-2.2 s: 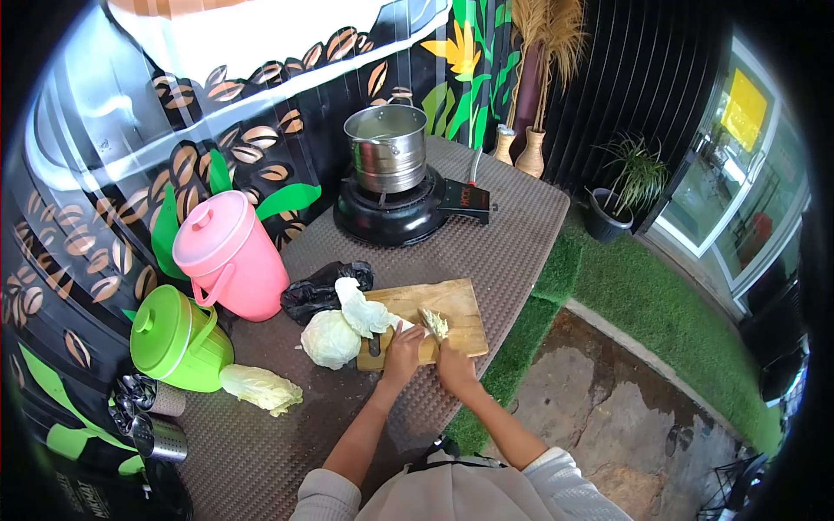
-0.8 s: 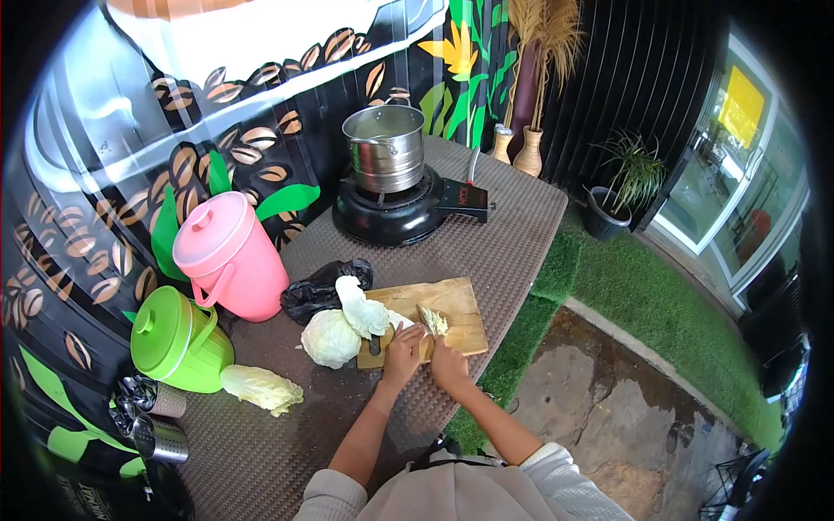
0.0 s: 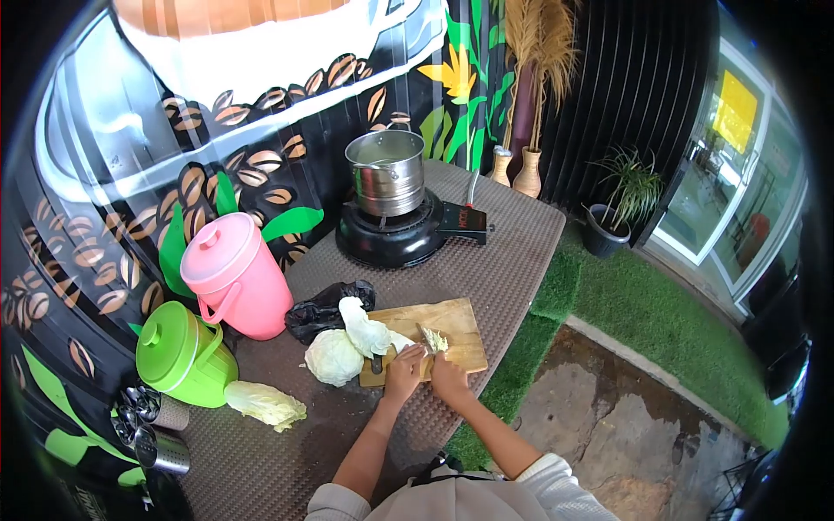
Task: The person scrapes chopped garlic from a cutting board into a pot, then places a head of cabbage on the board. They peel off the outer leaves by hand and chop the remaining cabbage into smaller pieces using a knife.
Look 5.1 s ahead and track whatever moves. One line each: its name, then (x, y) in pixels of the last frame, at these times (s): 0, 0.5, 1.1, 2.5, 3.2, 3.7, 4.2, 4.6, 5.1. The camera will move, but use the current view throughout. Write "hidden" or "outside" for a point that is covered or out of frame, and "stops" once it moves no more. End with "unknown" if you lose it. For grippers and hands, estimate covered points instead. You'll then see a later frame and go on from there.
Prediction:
small cabbage leaf piece: (403, 343) (405, 344) (405, 343) (404, 341) (404, 341) (404, 342) (416, 347) (414, 347) (421, 348)

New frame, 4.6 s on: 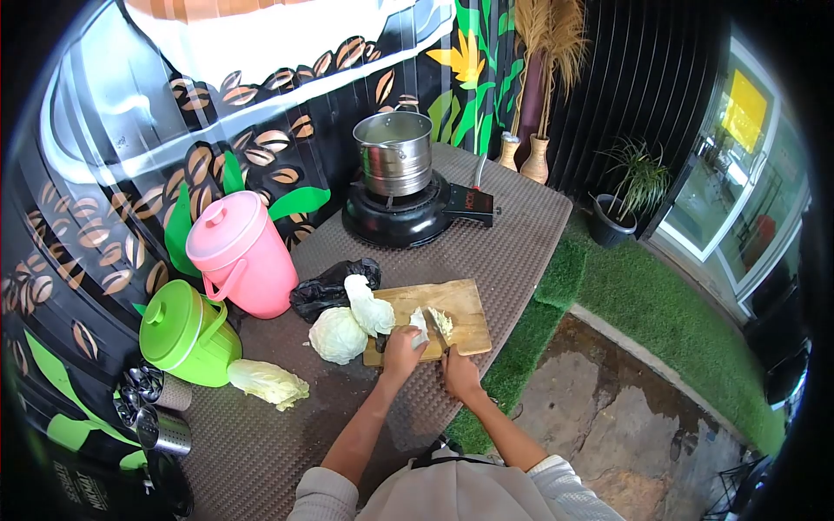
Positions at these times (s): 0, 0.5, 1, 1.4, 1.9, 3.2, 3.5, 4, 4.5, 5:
kitchen knife: (438, 333) (441, 326) (438, 324) stops

